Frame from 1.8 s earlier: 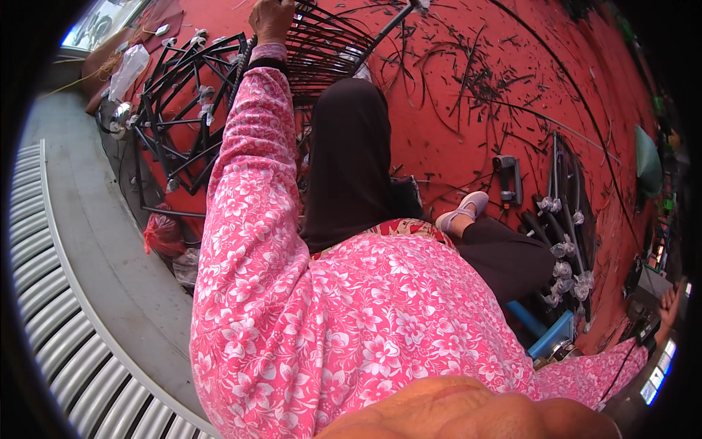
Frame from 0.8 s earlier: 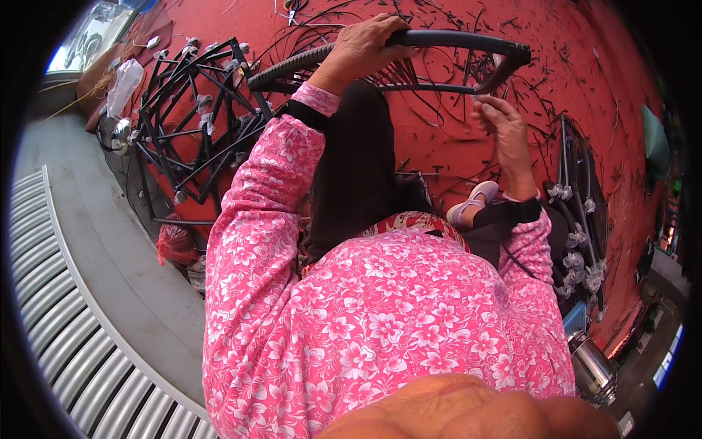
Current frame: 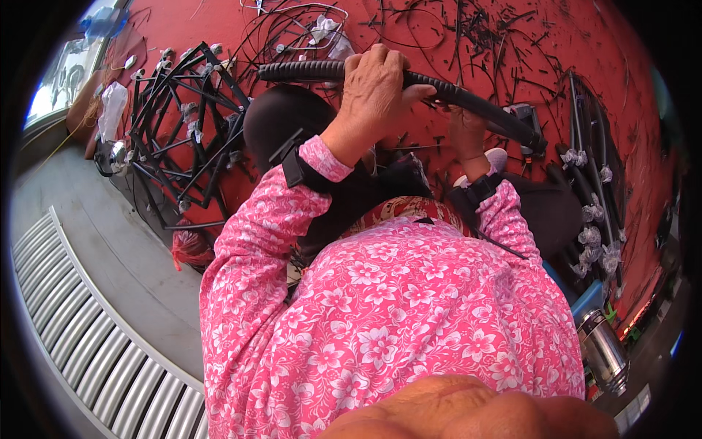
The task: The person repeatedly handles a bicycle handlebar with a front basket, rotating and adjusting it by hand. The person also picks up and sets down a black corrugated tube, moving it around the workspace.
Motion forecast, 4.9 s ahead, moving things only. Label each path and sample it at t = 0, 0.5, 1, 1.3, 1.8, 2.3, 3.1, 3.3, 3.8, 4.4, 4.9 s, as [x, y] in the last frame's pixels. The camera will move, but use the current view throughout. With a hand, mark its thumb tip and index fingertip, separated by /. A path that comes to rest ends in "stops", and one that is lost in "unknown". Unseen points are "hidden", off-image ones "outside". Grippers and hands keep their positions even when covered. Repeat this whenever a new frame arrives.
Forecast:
black metal frame with woven strands: [408, 83] [424, 113] [429, 110] [433, 98] [425, 79] [419, 76] [416, 72] [416, 74] [421, 75] [414, 75] [414, 76]
long dark rattan strip: [439, 108] [436, 119] [438, 116] [455, 108] [467, 69] [451, 66] [455, 81] [455, 82] [462, 70] [456, 62] [459, 63]
left hand: [428, 97]/[406, 65] [445, 143]/[424, 103] [449, 139]/[426, 102] [458, 115]/[457, 87] [453, 91]/[453, 69] [459, 92]/[451, 70] [450, 86]/[454, 68] [444, 87]/[450, 67] [443, 83]/[449, 66] [451, 89]/[461, 71] [452, 90]/[461, 76]
right hand: [448, 97]/[445, 88] [443, 127]/[440, 117] [440, 126]/[440, 112] [445, 121]/[447, 108] [476, 61]/[484, 60] [455, 58]/[466, 68] [451, 108]/[459, 94] [443, 99]/[459, 81] [470, 66]/[479, 69] [454, 59]/[465, 66] [457, 64]/[462, 62]

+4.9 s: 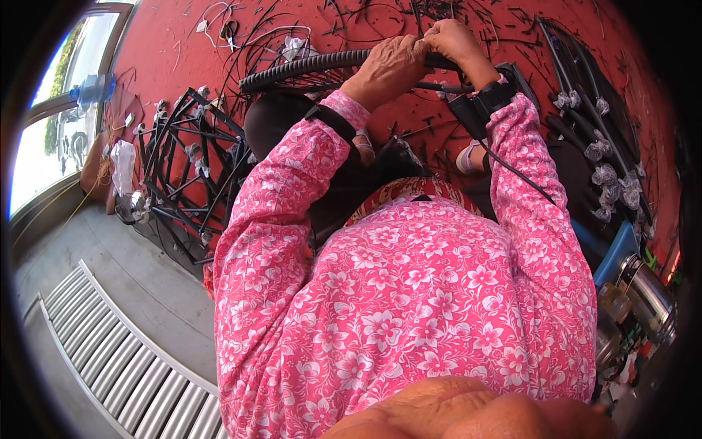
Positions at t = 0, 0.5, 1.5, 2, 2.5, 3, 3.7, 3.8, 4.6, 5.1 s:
black metal frame with woven strands: [384, 64] [383, 66] [380, 58] [338, 34] [270, 47] [265, 53] [261, 73] [261, 73] [250, 73] [255, 64]
long dark rattan strip: [422, 37] [425, 36] [446, 30] [476, 57] [427, 51] [390, 63] [336, 66] [288, 75] [434, 7] outside
left hand: [422, 66]/[424, 49] [428, 68]/[431, 51] [442, 63]/[447, 45] outside [214, 7]/[200, 13] [223, 11]/[203, 20] [229, 61]/[201, 67] [227, 71]/[201, 76] [210, 51]/[191, 56] [212, 42]/[195, 51]
right hand: [424, 39]/[429, 37] [425, 43]/[431, 41] [439, 22]/[436, 26] [502, 130]/[497, 123] [542, 196]/[544, 190] [495, 176]/[490, 179] [423, 74]/[424, 75] [401, 53]/[410, 37] [515, 59]/[513, 60] unknown

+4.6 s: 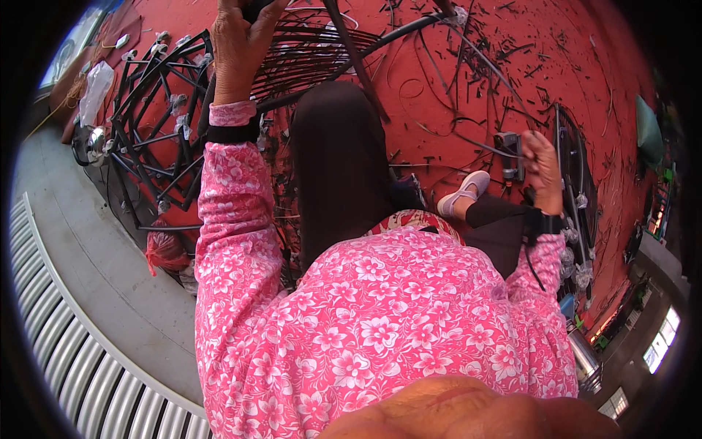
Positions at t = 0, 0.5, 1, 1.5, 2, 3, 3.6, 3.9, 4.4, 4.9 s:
black metal frame with woven strands: [307, 46] [302, 37] [296, 42] [299, 50] [311, 49] [346, 21] [377, 20] [377, 27] [354, 46] [321, 63]
long dark rattan strip: [483, 64] [550, 52] [516, 109] [422, 57] [356, 31] [388, 32] [466, 54] [458, 69] [461, 83] [469, 92]
left hand: [282, 2]/outside outside outside [267, 10]/[237, 10] [298, 25]/[261, 17] outside outside [388, 12]/outside [344, 46]/[314, 23] [271, 58]/[242, 46]
right hand: [528, 135]/[525, 134] [671, 253]/[670, 261] [668, 193]/[673, 194] [512, 34]/[532, 28] [378, 44]/[375, 36] [403, 90]/[411, 63] [488, 140]/[492, 133] [487, 56]/[485, 47] [497, 37]/[493, 37] [494, 71]/[497, 80]

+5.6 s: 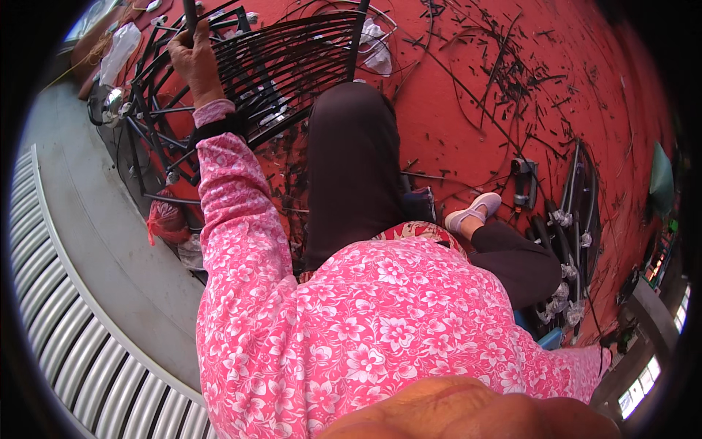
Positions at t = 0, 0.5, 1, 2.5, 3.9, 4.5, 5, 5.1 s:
black metal frame with woven strands: [280, 57] [313, 33] [380, 25] [426, 71] [435, 95] [436, 101] stops
long dark rattan strip: [499, 126] [421, 88] [413, 48] [440, 111] [486, 113] [484, 113] [473, 101] [473, 102]
left hand: [205, 21]/[193, 33] outside/[268, 1] [391, 18]/outside [446, 83]/[440, 49] [464, 120]/[478, 102] [468, 131]/[492, 115] [447, 82]/[453, 67] [451, 91]/[458, 77]
right hand: [616, 325]/[609, 338] [623, 133]/[631, 127] [403, 103]/[403, 80] [447, 91]/[443, 92] [492, 100]/[494, 106] [477, 104]/[478, 112] [472, 101]/[474, 111] [472, 100]/[472, 110]

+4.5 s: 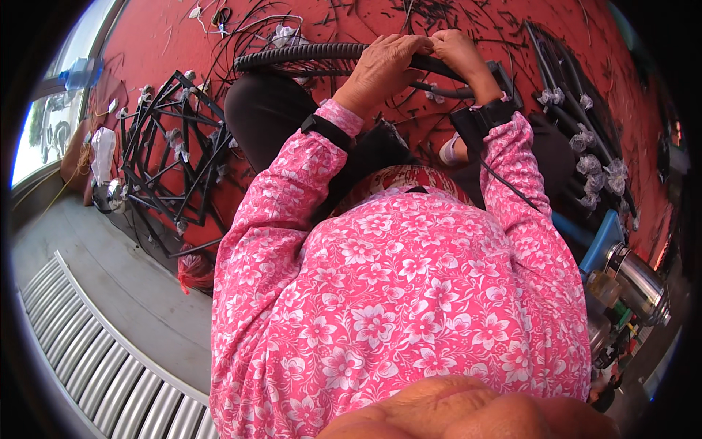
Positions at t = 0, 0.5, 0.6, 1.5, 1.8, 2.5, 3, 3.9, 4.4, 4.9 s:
black metal frame with woven strands: [373, 59] [375, 63] [380, 63] [366, 66] [363, 81] [383, 97] [385, 64] [402, 46] [431, 47] [423, 45]
long dark rattan strip: [428, 46] [413, 41] [413, 41] [421, 57] [430, 78] [432, 137] [447, 60] hidden hidden hidden
left hand: [418, 71]/[429, 41] [364, 35]/[358, 17] [373, 41]/[369, 24] [415, 114]/[418, 116] [417, 115]/[412, 131] [451, 185]/[441, 173] [419, 77]/[439, 54] [442, 48]/[450, 27] [465, 60]/[471, 35] [463, 54]/[469, 32]
right hand: [418, 41]/[428, 50] [410, 40]/[421, 50] [409, 40]/[419, 50] [417, 38]/[428, 46] [430, 58]/[436, 66] [462, 92]/[469, 100] [460, 50]/[460, 49] [439, 51]/[443, 50] [399, 108]/[404, 104] [406, 120]/[408, 114]

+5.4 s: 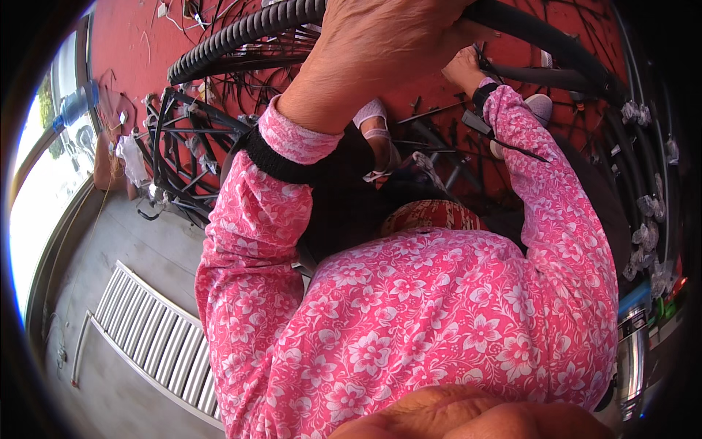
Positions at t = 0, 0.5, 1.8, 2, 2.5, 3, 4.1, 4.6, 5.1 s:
black metal frame with woven strands: [395, 31] [386, 29] [373, 32] [370, 30] [370, 32] [368, 31] [364, 29] [371, 24] [353, 22]
long dark rattan strip: [483, 55] [477, 62] hidden hidden hidden [445, 59] [420, 62] [441, 96] [394, 33]
left hand: [480, 29]/outside [464, 28]/outside [475, 29]/outside [472, 28]/outside [478, 29]/outside [485, 19]/outside [480, 19]/outside [458, 22]/outside outside
right hand: [442, 65]/[449, 56] [443, 57]/[447, 51] [431, 61]/[434, 51] [427, 62]/[438, 52] [441, 58]/[441, 50] [449, 60]/[450, 55] [418, 60]/[414, 67] [443, 103]/[441, 105] [404, 55]/[392, 58]

